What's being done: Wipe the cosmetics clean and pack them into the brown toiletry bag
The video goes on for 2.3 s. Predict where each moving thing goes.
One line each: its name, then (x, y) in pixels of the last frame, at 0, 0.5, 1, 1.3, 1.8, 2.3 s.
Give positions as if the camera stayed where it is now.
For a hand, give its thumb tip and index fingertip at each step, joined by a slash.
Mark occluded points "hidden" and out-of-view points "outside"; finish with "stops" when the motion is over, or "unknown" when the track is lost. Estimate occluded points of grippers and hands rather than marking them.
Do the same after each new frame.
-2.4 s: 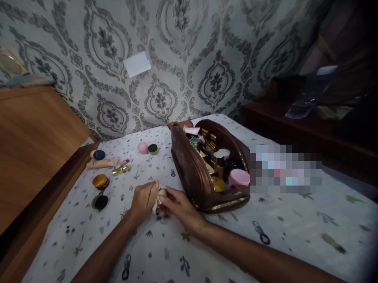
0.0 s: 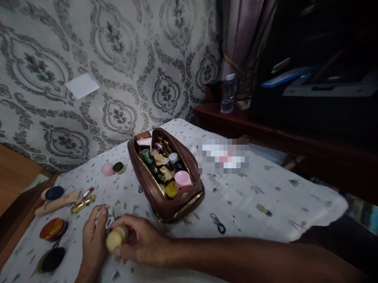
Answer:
small cream-colored cosmetic jar: (116, 238) (111, 259) (113, 259) (114, 255) (160, 178) hidden
crumpled white wipe: (109, 220) (115, 218) (121, 211) (121, 213) (122, 215) (119, 218)
left hand: (107, 208)/(108, 217) (113, 206)/(111, 214) (118, 199)/(118, 205) (119, 203)/(119, 211) (119, 207)/(122, 216) (118, 210)/(122, 218)
right hand: (109, 262)/(107, 232) outside/(98, 257) outside/(103, 258) outside/(105, 251) (160, 183)/(160, 183) (172, 185)/(171, 189)

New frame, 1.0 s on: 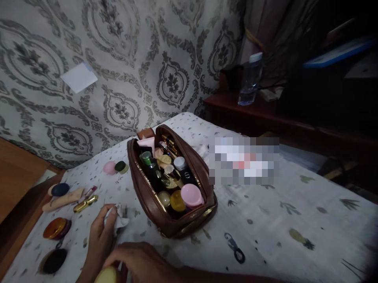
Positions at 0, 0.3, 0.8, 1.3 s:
small cream-colored cosmetic jar: (109, 276) outside (162, 195) hidden
crumpled white wipe: (120, 219) (119, 222) (120, 225) (116, 229)
left hand: (116, 207)/(117, 212) (116, 212)/(118, 218) (117, 217)/(120, 224) (115, 221)/(121, 228)
right hand: outside/(98, 273) outside (160, 201)/(160, 200) (177, 200)/(175, 204)

